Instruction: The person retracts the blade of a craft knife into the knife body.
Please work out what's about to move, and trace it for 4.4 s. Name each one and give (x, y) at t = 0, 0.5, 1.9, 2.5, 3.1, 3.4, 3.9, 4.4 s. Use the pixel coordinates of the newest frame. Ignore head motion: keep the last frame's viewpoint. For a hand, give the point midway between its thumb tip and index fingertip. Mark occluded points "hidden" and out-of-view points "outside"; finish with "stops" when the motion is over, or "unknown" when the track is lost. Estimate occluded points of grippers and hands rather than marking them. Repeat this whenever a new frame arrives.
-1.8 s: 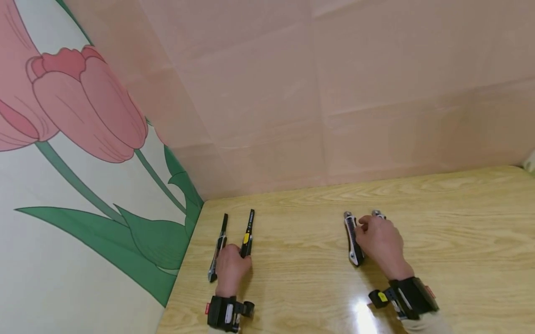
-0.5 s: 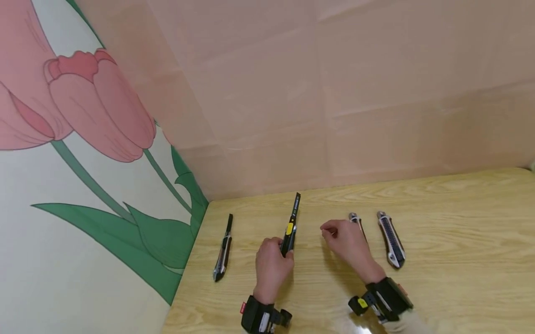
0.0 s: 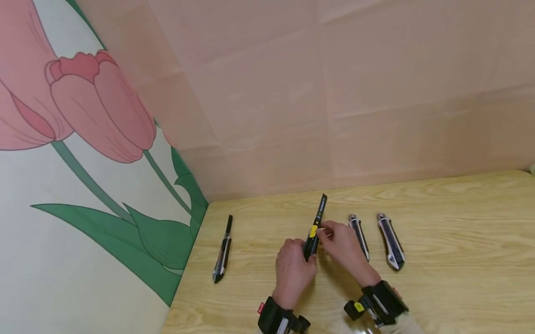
black craft knife with yellow slider: (312, 240) (316, 239) (329, 233) (330, 231) stops
left hand: (324, 251) (331, 253) (339, 253) (342, 251) stops
right hand: (332, 228) (333, 227) (343, 215) (344, 212) stops

